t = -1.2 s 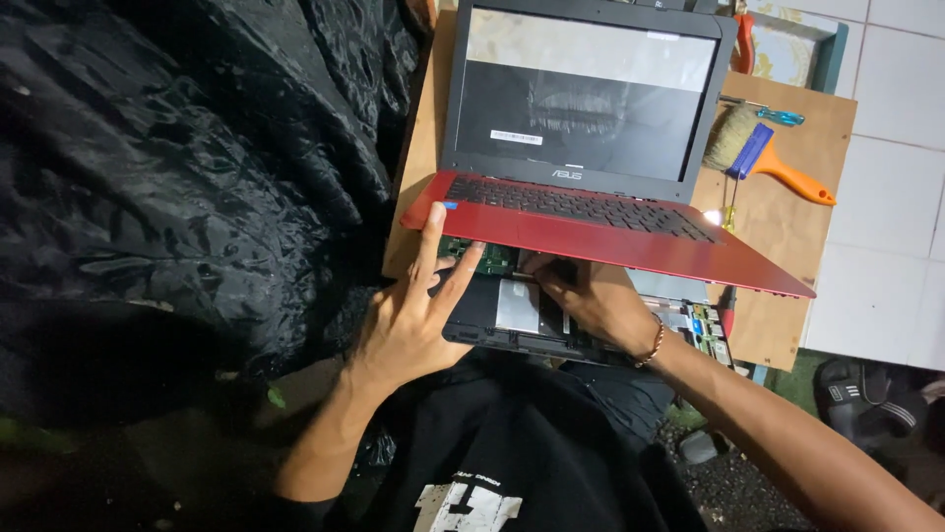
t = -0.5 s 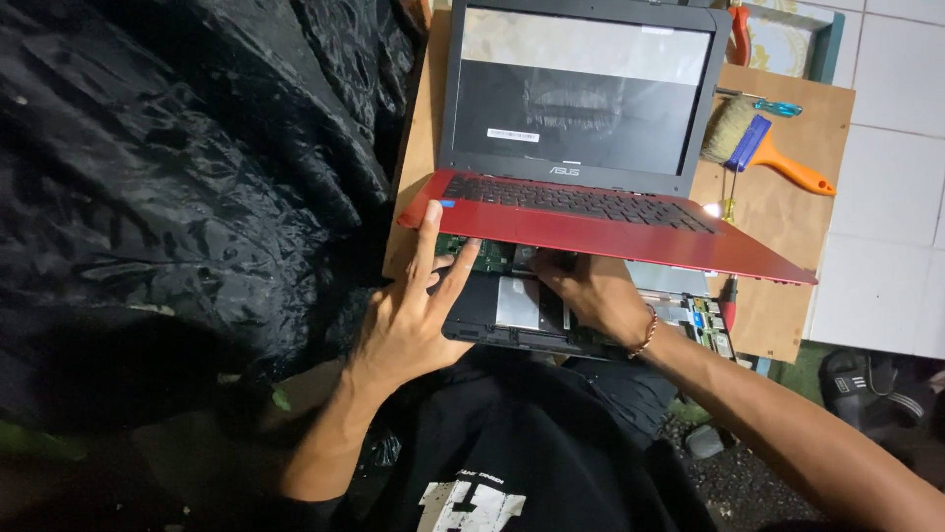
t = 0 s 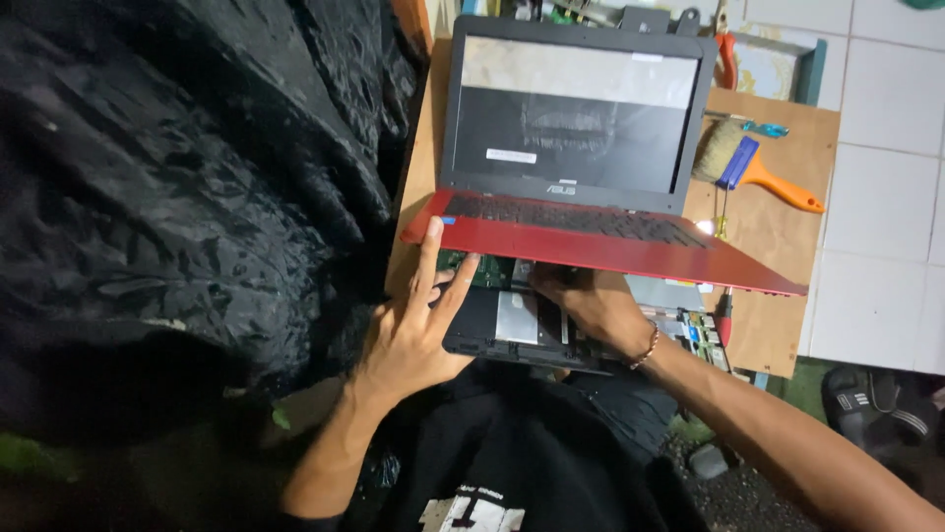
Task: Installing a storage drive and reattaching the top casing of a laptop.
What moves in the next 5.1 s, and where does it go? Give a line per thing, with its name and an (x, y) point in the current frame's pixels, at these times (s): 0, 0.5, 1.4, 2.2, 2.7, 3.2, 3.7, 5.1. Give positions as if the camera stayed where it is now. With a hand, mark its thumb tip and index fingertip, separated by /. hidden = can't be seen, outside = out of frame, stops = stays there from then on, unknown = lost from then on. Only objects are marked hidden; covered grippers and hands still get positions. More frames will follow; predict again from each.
right hand: (554, 284)/(522, 277) (551, 294)/(533, 293) (522, 257)/(532, 261) (527, 278)/(536, 271) (518, 267)/(531, 267) (520, 276)/(535, 276) (518, 265)/(535, 268) (513, 267)/(525, 265)

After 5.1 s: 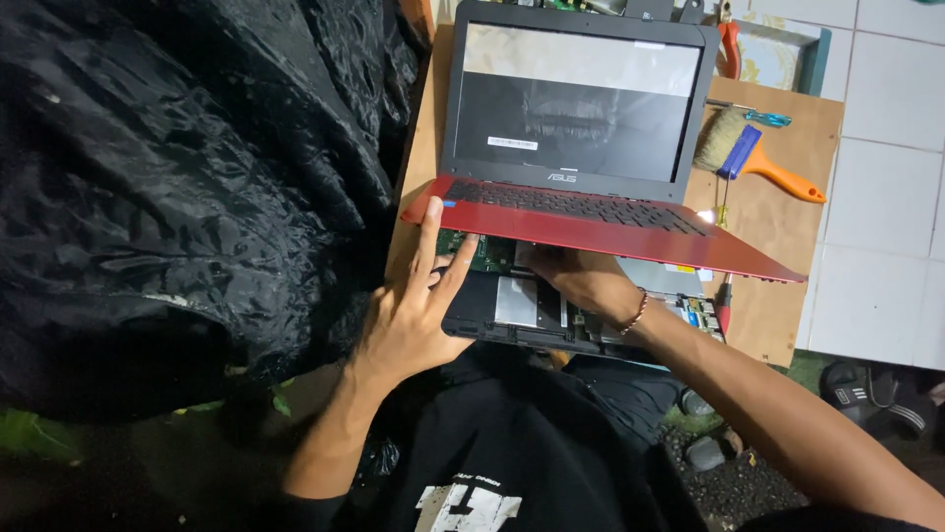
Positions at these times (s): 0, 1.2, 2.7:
right hand: (514, 252)/(527, 251) (524, 274)/(539, 279) (519, 270)/(528, 268)

